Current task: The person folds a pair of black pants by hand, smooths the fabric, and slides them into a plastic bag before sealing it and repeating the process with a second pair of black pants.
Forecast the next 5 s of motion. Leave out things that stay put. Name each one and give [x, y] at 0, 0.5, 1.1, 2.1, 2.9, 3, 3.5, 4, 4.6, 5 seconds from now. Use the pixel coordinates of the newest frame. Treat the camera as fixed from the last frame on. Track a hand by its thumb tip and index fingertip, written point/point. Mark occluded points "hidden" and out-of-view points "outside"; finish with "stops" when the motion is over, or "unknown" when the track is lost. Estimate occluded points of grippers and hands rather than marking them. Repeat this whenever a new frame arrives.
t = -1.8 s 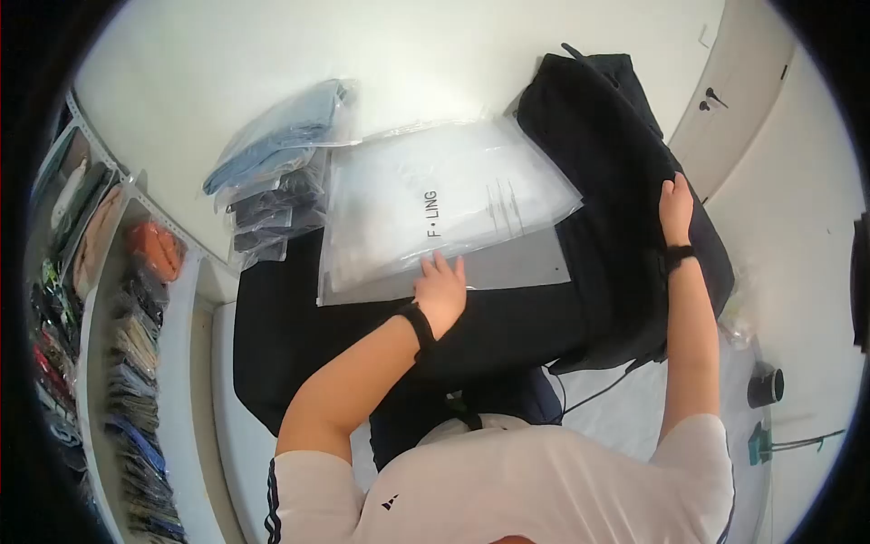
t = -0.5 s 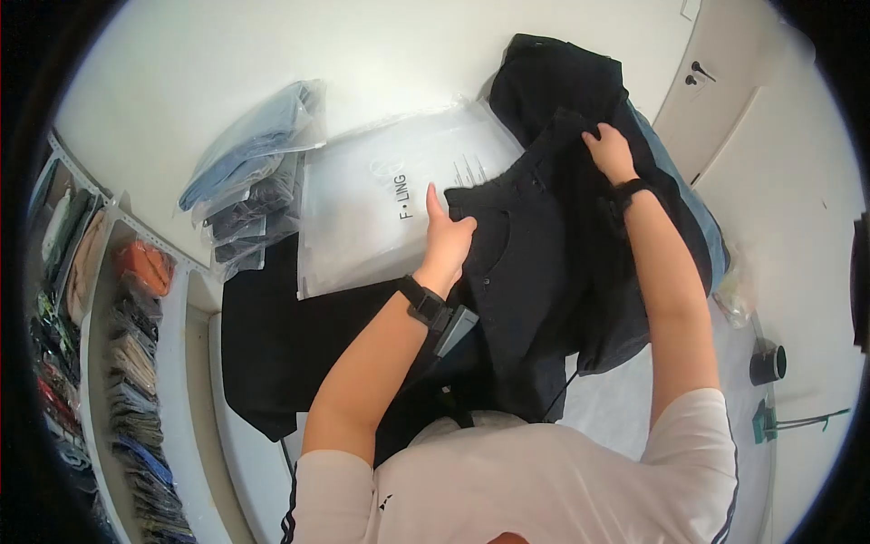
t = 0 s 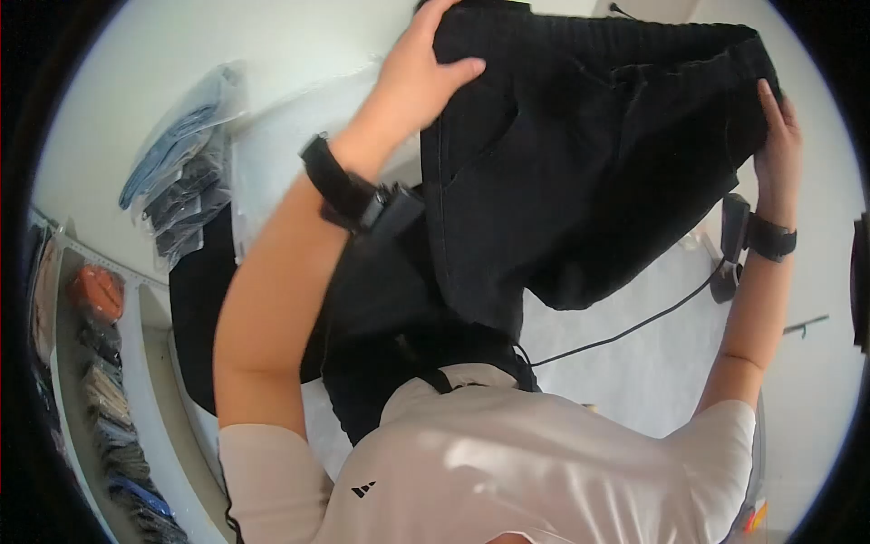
black cargo pants: [578, 177] [687, 252] [654, 296] [674, 309] [619, 315] [619, 318] [612, 316] [637, 303] [605, 314] [594, 309]
left hand: [480, 61]/outside [729, 143]/[763, 116] [673, 187]/[680, 176] [707, 228]/[718, 216] [663, 249]/[682, 255] [660, 242]/[679, 248] [665, 249]/[679, 251] [671, 317]/[702, 269] [658, 291]/[673, 241] [630, 272]/[644, 254]
right hand: [763, 93]/[753, 76] [832, 294]/[847, 274] [772, 336]/[775, 325] [784, 401]/[797, 411] [706, 262]/[710, 230] [697, 262]/[704, 231] [683, 269]/[679, 249] [732, 251]/[733, 241] [680, 275]/[691, 272] [653, 334]/[662, 316]

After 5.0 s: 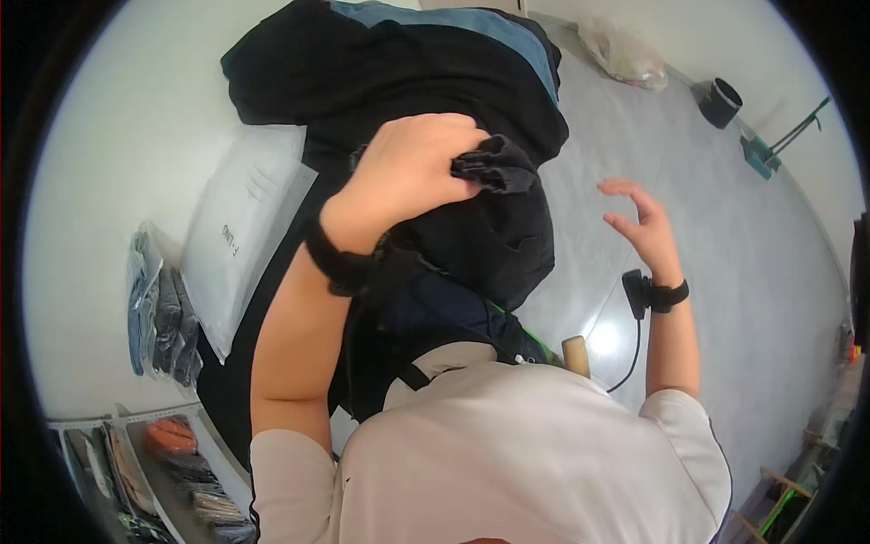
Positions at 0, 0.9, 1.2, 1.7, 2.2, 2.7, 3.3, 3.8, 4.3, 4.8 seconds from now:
black cargo pants: [496, 238] [495, 250] [465, 251] [225, 242] [206, 349] [232, 306] [283, 278] [236, 268] [275, 302] [276, 309]
left hand: [473, 181]/[475, 147] [472, 226]/[488, 198] [448, 203]/[455, 166] [81, 357]/[71, 346] [170, 460]/[170, 458] [216, 425]/[202, 411] [275, 360]/[266, 345] [262, 364]/[257, 351] [271, 411]/[258, 386] [271, 414]/[257, 404]
right hand: [608, 220]/[607, 191] [547, 271]/[552, 256] [549, 289]/[552, 276] [644, 151]/[665, 137] [347, 70]/[330, 43] [347, 82]/[349, 76] [429, 78]/[429, 83] outside [406, 63]/[415, 71] [411, 61]/[417, 71]

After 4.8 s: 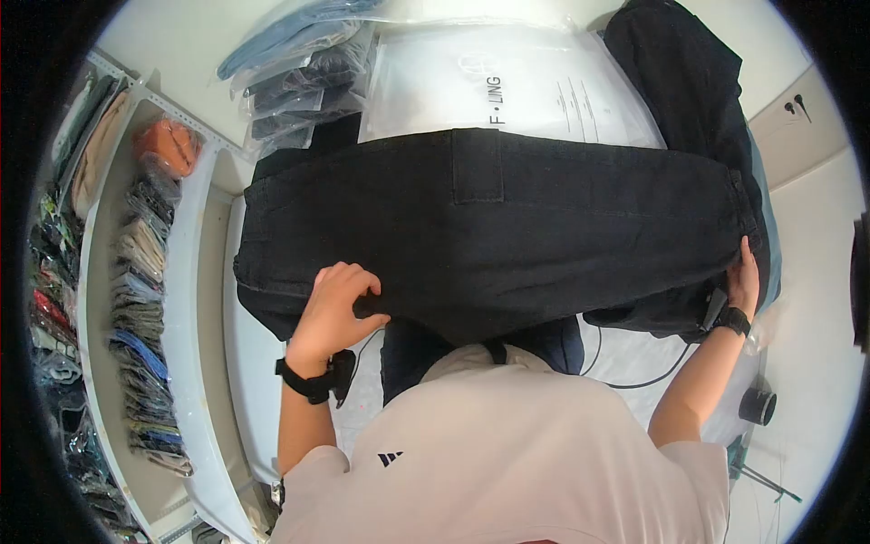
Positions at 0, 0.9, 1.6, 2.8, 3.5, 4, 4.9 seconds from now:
black cargo pants: [489, 231] [490, 238] [493, 223] [500, 208] [530, 211] [525, 208] hidden
left hand: [378, 319]/[375, 297] [451, 342]/[459, 323] [421, 295]/[423, 281] [489, 278]/[501, 238] stops
right hand: [745, 237]/[732, 234] [513, 334]/[494, 299] [578, 302]/[568, 278] [526, 250]/[544, 255] [738, 257]/[736, 256] [748, 220]/[737, 213] unknown

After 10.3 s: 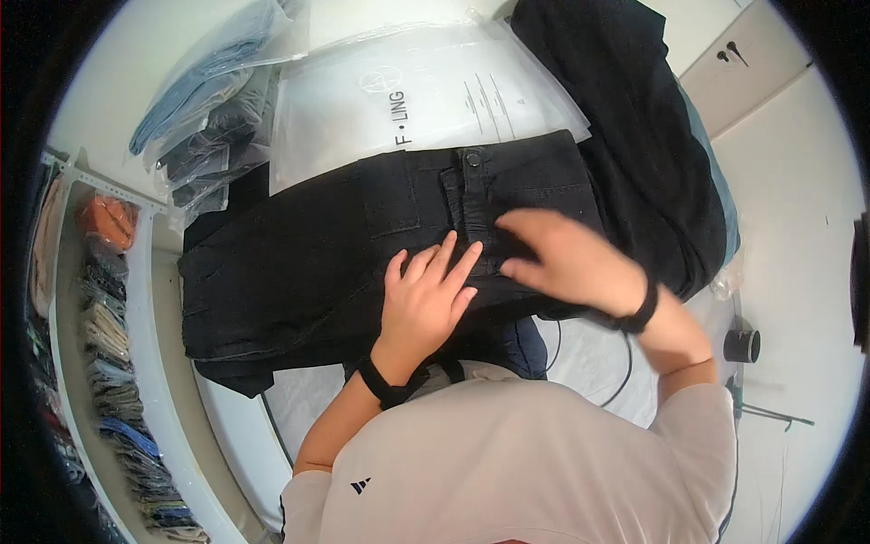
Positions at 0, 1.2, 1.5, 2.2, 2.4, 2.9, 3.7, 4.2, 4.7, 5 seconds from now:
black cargo pants: [394, 231] [394, 236] [393, 236] [377, 246] [375, 248] [308, 274] [287, 278] [382, 242] [395, 242] [389, 239]
left hand: [469, 293]/[476, 244] [462, 283]/[470, 242] [463, 285]/[467, 245] [458, 287]/[462, 248] [457, 289]/[459, 249] [424, 319]/[416, 286] [351, 318]/[342, 297] [409, 291]/[402, 253] [482, 285]/[486, 237] [484, 287]/[487, 240]
right hand: [512, 267]/[505, 220] [597, 253]/[615, 244] [601, 261]/[625, 255] [588, 254]/[561, 253] [556, 245]/[543, 232] [382, 317]/[349, 237] [402, 278]/[404, 232] [576, 266]/[568, 257] [608, 177]/[600, 165] [552, 139]/[543, 124]

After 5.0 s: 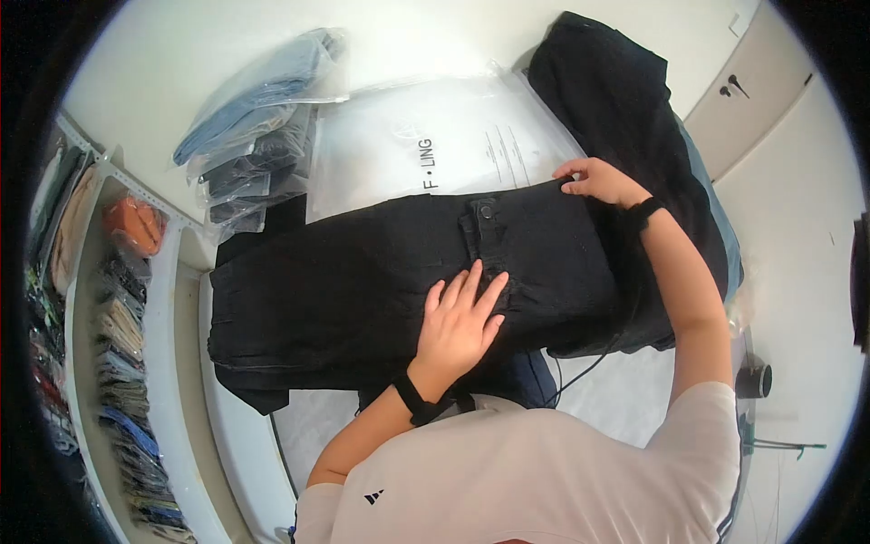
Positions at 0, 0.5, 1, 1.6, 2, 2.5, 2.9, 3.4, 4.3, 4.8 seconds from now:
black cargo pants: [415, 272] [412, 275] [411, 275] [413, 274] [378, 288] [369, 295] [367, 302] [375, 302] [457, 266] [453, 269]
left hand: [499, 318]/[502, 275] [498, 318]/[503, 275] [495, 320]/[502, 274] [488, 318]/[487, 272] [407, 326]/[408, 305] [394, 323]/[393, 314] [340, 341]/[323, 328] [240, 357]/[246, 347] [440, 374]/[454, 309] [447, 345]/[450, 301]
right hand: [563, 186]/[554, 173] [521, 330]/[520, 278] [526, 313]/[534, 276] [544, 301]/[530, 263] [481, 311]/[464, 261] [435, 330]/[414, 288] [435, 333]/[409, 294] [424, 332]/[397, 292] [450, 379]/[445, 355] [535, 247]/[541, 254]

